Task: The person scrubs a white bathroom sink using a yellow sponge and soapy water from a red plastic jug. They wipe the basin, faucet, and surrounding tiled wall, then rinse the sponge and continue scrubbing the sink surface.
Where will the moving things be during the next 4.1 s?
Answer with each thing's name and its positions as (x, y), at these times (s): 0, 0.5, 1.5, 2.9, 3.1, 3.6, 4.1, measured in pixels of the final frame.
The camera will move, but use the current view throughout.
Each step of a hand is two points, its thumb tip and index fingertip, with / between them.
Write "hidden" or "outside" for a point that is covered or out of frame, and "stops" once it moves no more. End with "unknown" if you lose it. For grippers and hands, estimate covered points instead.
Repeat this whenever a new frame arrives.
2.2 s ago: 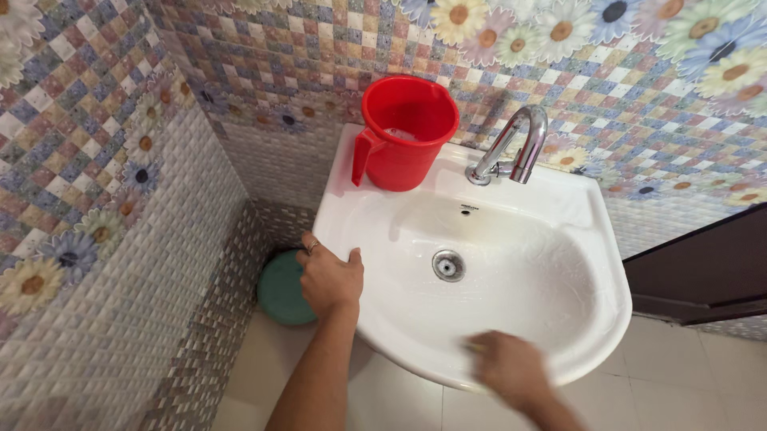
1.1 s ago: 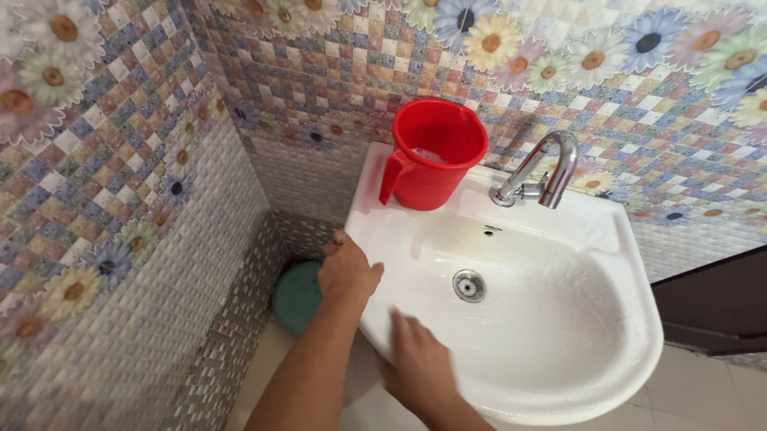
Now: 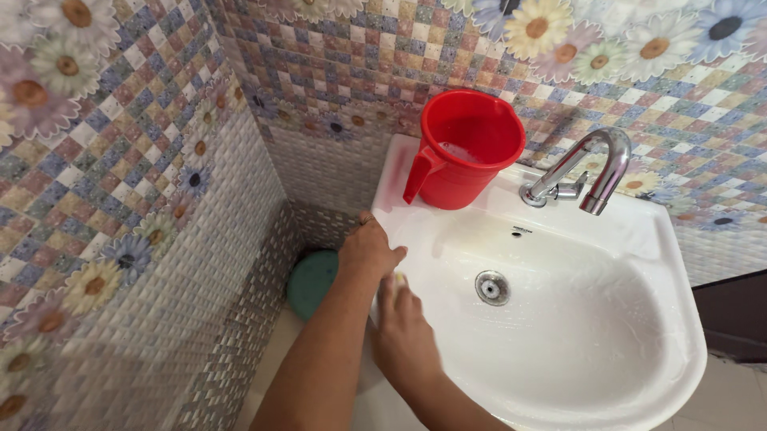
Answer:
yellow sponge: (397, 284) (424, 331) (500, 372) (670, 310) (679, 334) (657, 267) (654, 227)
left hand: (405, 251)/(360, 218) (404, 250)/(359, 218) (410, 242)/(362, 206) (662, 423)/(612, 348) (650, 385)/(629, 327) (673, 379)/(625, 311) (702, 325)/(631, 267)
right hand: (380, 329)/(393, 281) (411, 369)/(420, 316) (504, 420)/(490, 363) (660, 343)/(640, 310) (669, 360)/(651, 326) (647, 285)/(654, 251) (638, 242)/(632, 224)

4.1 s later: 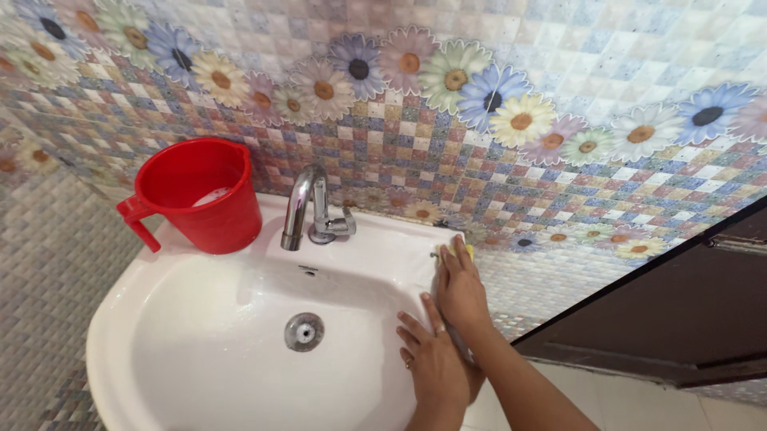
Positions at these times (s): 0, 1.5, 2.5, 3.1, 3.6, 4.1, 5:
yellow sponge: (459, 254) (358, 256) (403, 248) (432, 251) (432, 236) (441, 235) (468, 251)
left hand: (479, 359)/(417, 298) (313, 281)/(308, 230) (301, 271)/(317, 222) (296, 272)/(317, 222) (306, 283)/(315, 222) (305, 280)/(316, 218) (311, 281)/(318, 220)
right hand: (441, 270)/(442, 251) (365, 282)/(360, 256) (400, 274)/(402, 250) (416, 262)/(423, 247) (425, 245)/(426, 227) (436, 242)/(438, 227) (463, 267)/(480, 250)

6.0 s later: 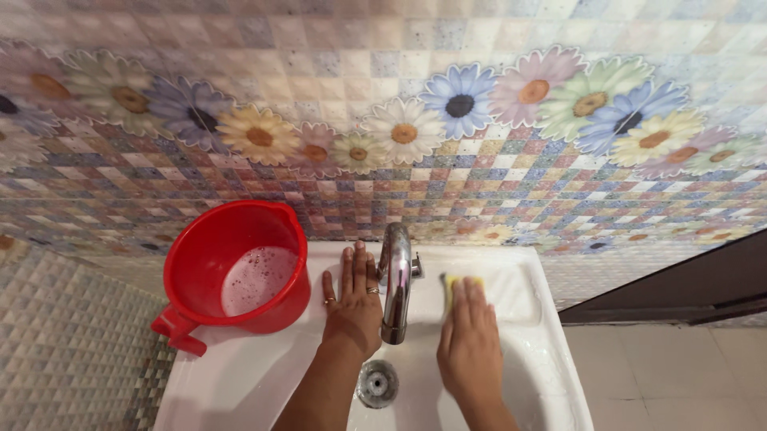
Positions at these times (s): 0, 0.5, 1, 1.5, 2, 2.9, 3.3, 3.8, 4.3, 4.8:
red plastic jug: (238, 268) (238, 268) (238, 268) (305, 326) (394, 395) (381, 396) stops
yellow sponge: (461, 287) (442, 301) (424, 312) (451, 318) (398, 262) (402, 287) (407, 267) (413, 246) (417, 228) (418, 329)
left hand: (379, 331)/(367, 256) (368, 315)/(370, 274) (287, 336)/(298, 279) (321, 399)/(326, 397) outside (325, 341)/(354, 300) (331, 343)/(360, 292) (333, 344)/(359, 288) (329, 341)/(358, 285) (334, 343)/(360, 277)
right hand: (443, 312)/(451, 281) (440, 334)/(429, 305) (414, 345)/(403, 321) (458, 336)/(460, 317) (368, 292)/(391, 233) (380, 271)/(423, 246) (425, 260)/(431, 251) (414, 257)/(434, 246) (395, 241)/(428, 228) (383, 315)/(419, 298)

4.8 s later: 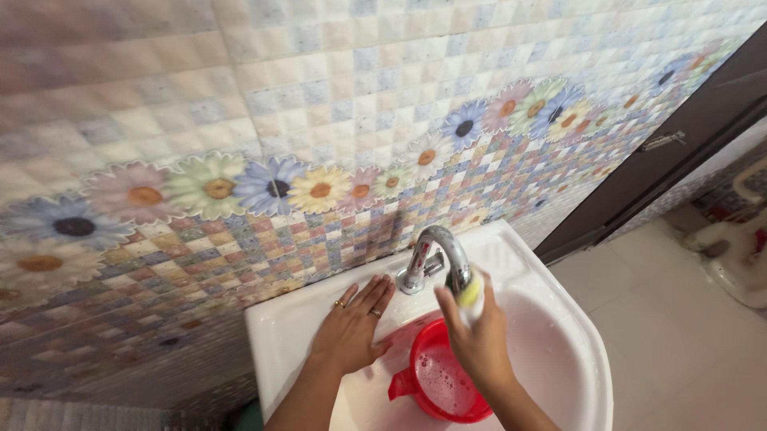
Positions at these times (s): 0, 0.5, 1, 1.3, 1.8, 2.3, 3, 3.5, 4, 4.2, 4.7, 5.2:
yellow sponge: (471, 293) (441, 251) (418, 219) (439, 261) (431, 256) (430, 250) (426, 251) (439, 265) (435, 267) (433, 270) (433, 266) (435, 261)
left hand: (392, 344)/(391, 283) (402, 338)/(397, 280) (406, 335)/(397, 280) (402, 337)/(395, 278) (402, 334)/(395, 278) (401, 333)/(394, 277) (402, 333)/(394, 278) (405, 330)/(395, 276) (407, 329)/(394, 277) (406, 331)/(393, 278) stops
right hand: (444, 294)/(459, 273) (432, 267)/(431, 247) (427, 224)/(420, 224) (444, 271)/(444, 237) (432, 272)/(434, 252) (432, 274)/(437, 242) (430, 272)/(433, 249) (435, 292)/(436, 268) (425, 295)/(420, 273) (422, 290)/(420, 271) (426, 296)/(421, 267) (440, 266)/(438, 246)

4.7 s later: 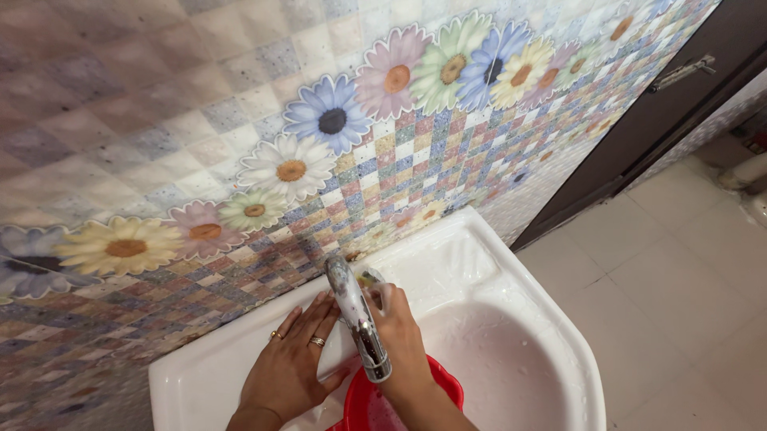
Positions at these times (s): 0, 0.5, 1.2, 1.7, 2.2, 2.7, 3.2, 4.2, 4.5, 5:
right hand: (365, 329)/(357, 293) (379, 291)/(376, 264) (378, 303)/(378, 272) (378, 296)/(375, 278) (378, 300)/(376, 279) (379, 295)/(376, 280) (379, 297)/(379, 280) (373, 330)/(368, 299) (373, 339)/(365, 320) (370, 333)/(366, 310)

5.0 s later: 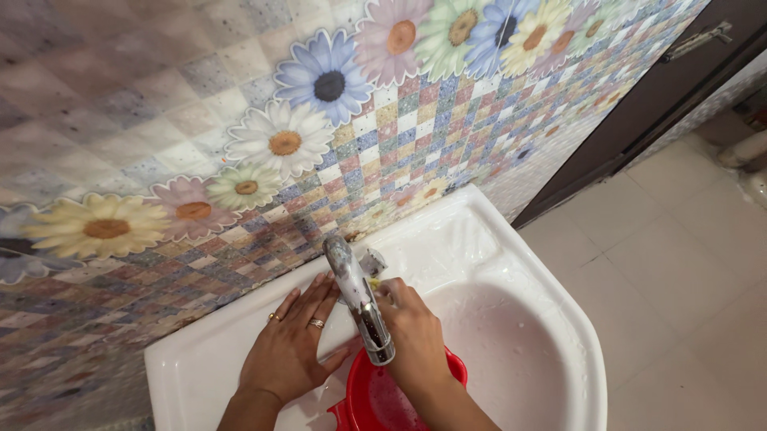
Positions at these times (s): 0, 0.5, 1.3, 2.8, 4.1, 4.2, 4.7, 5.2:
yellow sponge: (376, 285) (376, 284) (338, 305) (318, 288) (348, 256) (342, 261) (314, 285) (335, 269)
left hand: (348, 350)/(338, 280) (350, 349)/(338, 279) (351, 353)/(339, 284) (271, 338)/(295, 306) (256, 327)/(285, 288) (259, 326)/(285, 288) (253, 335)/(284, 288) (260, 325)/(283, 285)
right hand: (371, 317)/(367, 293) (376, 323)/(370, 294) (354, 327)/(347, 317) (307, 328)/(318, 288) (331, 299)/(340, 260) (318, 310)/(321, 274) (302, 319)/(308, 283) (302, 312)/(317, 273)

